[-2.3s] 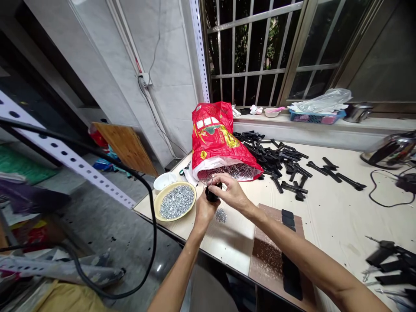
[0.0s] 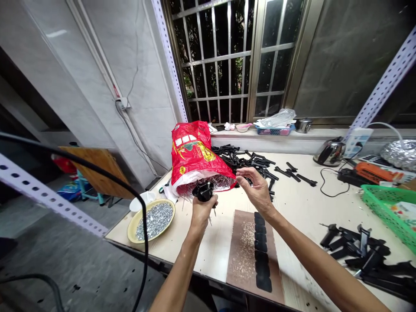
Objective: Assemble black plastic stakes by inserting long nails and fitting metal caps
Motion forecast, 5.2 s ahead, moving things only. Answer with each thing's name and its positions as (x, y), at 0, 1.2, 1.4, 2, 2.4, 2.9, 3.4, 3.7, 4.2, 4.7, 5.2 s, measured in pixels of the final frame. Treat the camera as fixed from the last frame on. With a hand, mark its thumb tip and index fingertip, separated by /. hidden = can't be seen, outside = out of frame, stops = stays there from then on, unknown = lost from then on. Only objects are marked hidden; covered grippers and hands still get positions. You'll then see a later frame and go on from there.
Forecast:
bunch of black plastic stakes: (204, 191) (248, 194) (255, 196) stops
black plastic stake with nail: hidden hidden hidden (285, 224) (267, 237) (262, 241) (263, 232) (271, 230) (272, 234) (269, 237) (272, 241)
left hand: (218, 195)/(214, 195) (249, 201)/(246, 193) (257, 202)/(253, 189) (276, 212)/(293, 208) (228, 239)/(237, 226) (192, 212)/(191, 218) (228, 221)/(228, 221) (237, 222)/(236, 221) (239, 223)/(238, 221) (238, 224)/(238, 223) (243, 225)/(242, 225)
right hand: (238, 178)/(238, 172) (256, 189)/(251, 183) (258, 181)/(252, 177) (257, 200)/(254, 199) (254, 216)/(248, 214) (247, 231)/(245, 228) (241, 226)/(237, 224) (248, 225)/(247, 224) (249, 226)/(249, 227) (247, 229)/(245, 228) (254, 232)/(249, 230)

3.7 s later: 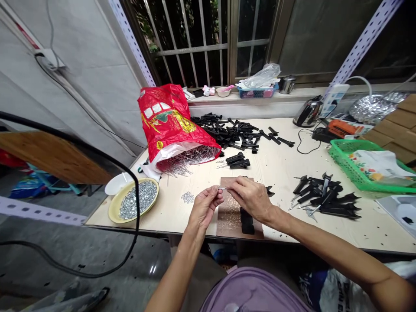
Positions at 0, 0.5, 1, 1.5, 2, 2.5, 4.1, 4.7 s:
black plastic stake with nail: (252, 191) (253, 194) (251, 196) (254, 199) (272, 187) (272, 189) (283, 203) hidden
left hand: (220, 189)/(220, 188) (222, 189)/(222, 188) (221, 190)/(221, 189) (226, 191)/(226, 190) (235, 190)/(232, 185) (231, 191)/(227, 188) (230, 192)/(228, 190) (193, 199)/(195, 195)
right hand: (231, 189)/(230, 189) (232, 191)/(233, 192) (231, 193)/(229, 193) (237, 195)/(233, 194) (256, 184)/(253, 185) (257, 193)/(255, 196) (271, 203)/(269, 209) (227, 168)/(229, 169)

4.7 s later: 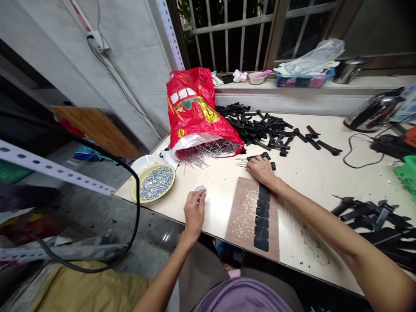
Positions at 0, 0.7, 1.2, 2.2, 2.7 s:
black plastic stake with nail: hidden (255, 190) (267, 201) (277, 210) (276, 212)
left hand: (207, 196)/(209, 191) (200, 189)/(200, 190) (231, 193)/(231, 191) (241, 198)/(240, 195) (243, 198)/(242, 196)
right hand: (247, 168)/(250, 169) (241, 187)/(233, 181) (242, 196)/(241, 193) (252, 202)/(253, 203) (253, 204)/(252, 202)

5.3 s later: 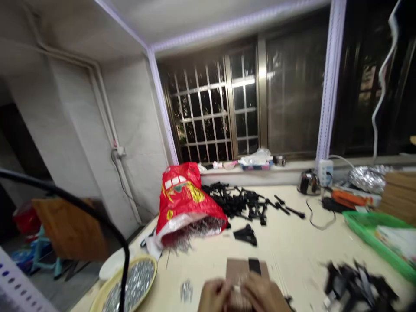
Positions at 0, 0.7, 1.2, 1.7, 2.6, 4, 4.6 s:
black plastic stake with nail: (266, 295) (288, 284) (286, 263) (290, 284) (346, 279) hidden outside
black plastic stake with nail: hidden hidden hidden hidden hidden (248, 269) (245, 277)
left hand: (228, 266)/(227, 279) (235, 269)/(240, 272) (241, 279)/(243, 273) (239, 277)/(241, 273) (238, 279)/(241, 278) (187, 287)/(186, 290) (209, 274)/(208, 276)
right hand: (245, 286)/(241, 289) (261, 274)/(260, 274) (270, 278)/(270, 286) (272, 288)/(272, 297) (310, 260)/(318, 266) (234, 268)/(227, 263) (225, 278)/(219, 275)

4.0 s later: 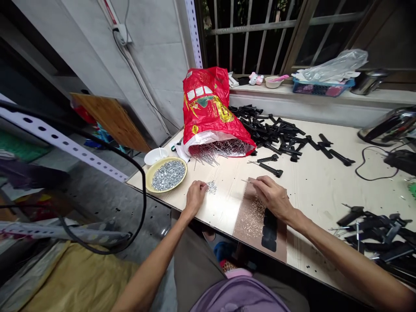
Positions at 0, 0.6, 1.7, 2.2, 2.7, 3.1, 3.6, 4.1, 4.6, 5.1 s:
black plastic stake with nail: (272, 192) (268, 198) (277, 208) (278, 204) (278, 207) (282, 207) (294, 216) (296, 213) (307, 209) (332, 193)
left hand: (208, 186)/(207, 188) (236, 189)/(232, 189) (250, 194)/(248, 191) (249, 196)/(248, 197) (252, 196)/(250, 197) (258, 198)/(256, 198) (260, 198)/(260, 193) stops
right hand: (257, 188)/(249, 182) (251, 195)/(244, 191) (259, 199)/(258, 200) (260, 200)/(259, 201) (261, 201)/(261, 202) (268, 202)/(265, 201) (286, 210)/(283, 214) (293, 208)/(286, 214) (297, 208)/(294, 211) (263, 161)/(263, 161)

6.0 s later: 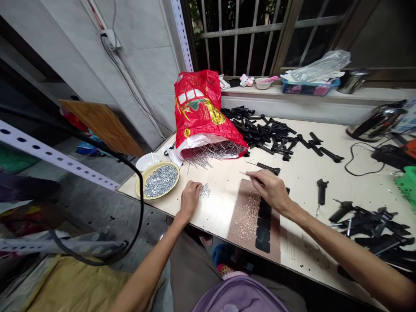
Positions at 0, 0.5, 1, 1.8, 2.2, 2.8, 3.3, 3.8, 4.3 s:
black plastic stake with nail: (270, 183) (270, 200) (275, 206) (276, 211) (280, 212) (293, 217) (295, 209) (297, 213) hidden
left hand: (204, 185)/(204, 187) (241, 191)/(240, 191) (245, 195)/(246, 191) (250, 199)/(250, 196) (257, 205)/(256, 202) (253, 203)/(250, 193) (252, 201)/(248, 193) (253, 202)/(249, 194) (244, 200)/(245, 194)
right hand: (253, 180)/(246, 175) (253, 197)/(248, 193) (259, 200)/(257, 200) (261, 205)/(258, 204) (266, 210)/(260, 207) (281, 213)/(275, 215) (286, 202)/(280, 205) (284, 211)/(279, 210) (261, 164)/(261, 165)

